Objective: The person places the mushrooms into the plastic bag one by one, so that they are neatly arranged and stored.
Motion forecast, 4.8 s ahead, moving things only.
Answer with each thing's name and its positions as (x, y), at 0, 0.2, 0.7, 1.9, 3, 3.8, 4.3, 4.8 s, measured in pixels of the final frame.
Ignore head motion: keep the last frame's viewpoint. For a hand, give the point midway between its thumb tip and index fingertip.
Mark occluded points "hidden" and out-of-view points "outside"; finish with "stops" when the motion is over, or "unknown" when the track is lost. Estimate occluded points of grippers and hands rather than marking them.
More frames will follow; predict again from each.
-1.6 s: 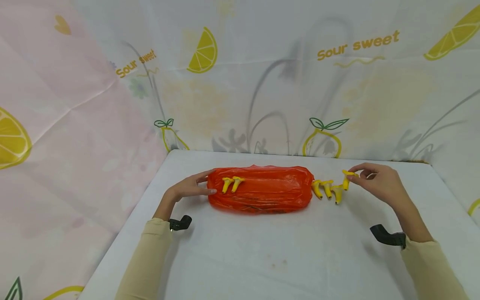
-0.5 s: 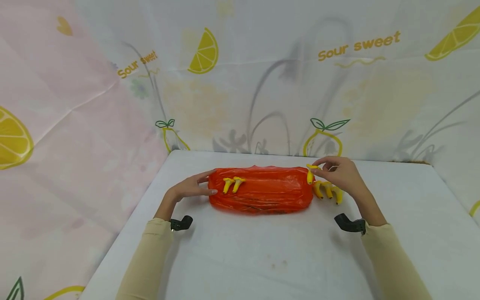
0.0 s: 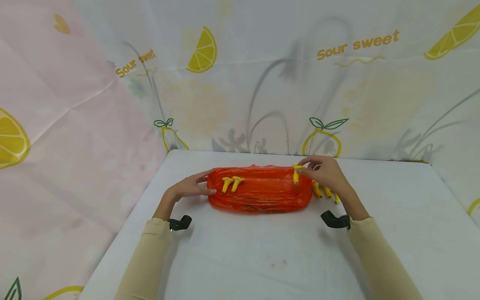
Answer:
yellow toy mushroom: (296, 174) (292, 173) (281, 175) (261, 180) (247, 180) stops
right hand: (296, 169) (292, 169) (280, 170) (257, 175) (243, 177) (243, 179) (246, 180) (252, 182)

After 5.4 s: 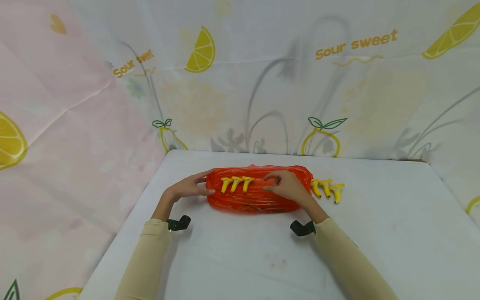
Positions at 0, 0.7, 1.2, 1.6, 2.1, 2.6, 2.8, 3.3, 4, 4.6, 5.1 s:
right hand: (260, 186) (271, 185) (281, 184) (290, 185) (302, 186) (312, 186) (316, 186) (325, 189) (329, 188) stops

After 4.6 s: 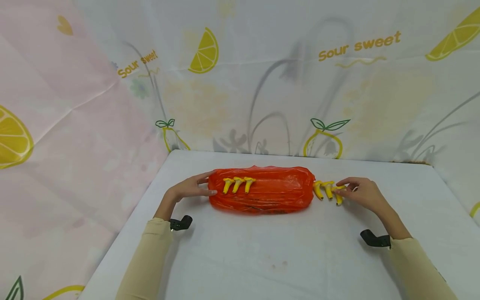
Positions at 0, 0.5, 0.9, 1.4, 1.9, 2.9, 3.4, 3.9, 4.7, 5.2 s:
yellow toy mushroom: (339, 194) (339, 193) (341, 193) (342, 190) (339, 187) (322, 181) (310, 179) (298, 175) (281, 173) (272, 176)
right hand: (333, 189) (335, 190) (336, 189) (338, 186) (336, 183) (319, 176) (308, 174) (295, 171) (278, 172) (268, 173)

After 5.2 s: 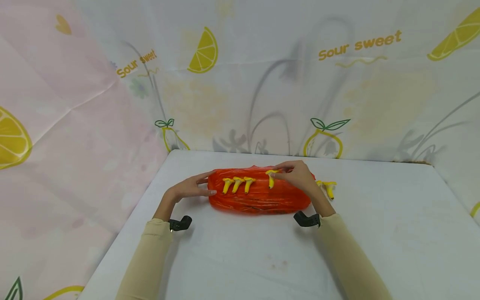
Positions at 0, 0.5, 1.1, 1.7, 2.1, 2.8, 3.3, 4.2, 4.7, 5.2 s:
yellow toy mushroom: (271, 178) (267, 180) (262, 180) stops
right hand: (268, 173) (263, 175) (257, 176) (255, 177) (254, 178) (258, 180) (256, 180) (265, 178) (278, 177) (296, 177)

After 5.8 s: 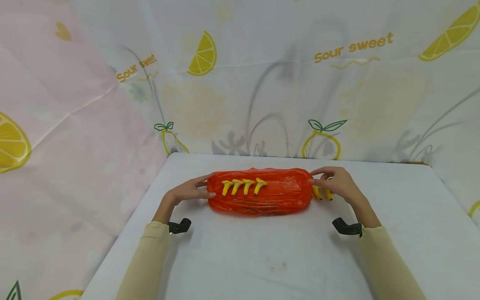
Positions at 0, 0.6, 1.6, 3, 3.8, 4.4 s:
yellow toy mushroom: (329, 193) (329, 193) (329, 191) (321, 178) (303, 176) (288, 176)
right hand: (308, 179) (317, 182) (325, 186) (320, 175) (303, 173) (287, 172)

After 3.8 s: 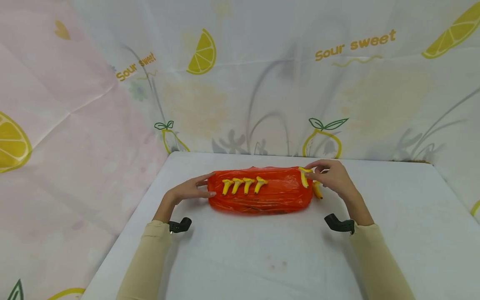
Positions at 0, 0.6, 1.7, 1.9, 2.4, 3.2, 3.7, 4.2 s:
yellow toy mushroom: (304, 176) (288, 176) (273, 181) (272, 182) stops
right hand: (303, 172) (287, 171) (271, 177) (271, 178) (268, 181) (267, 181) (272, 178) (279, 173)

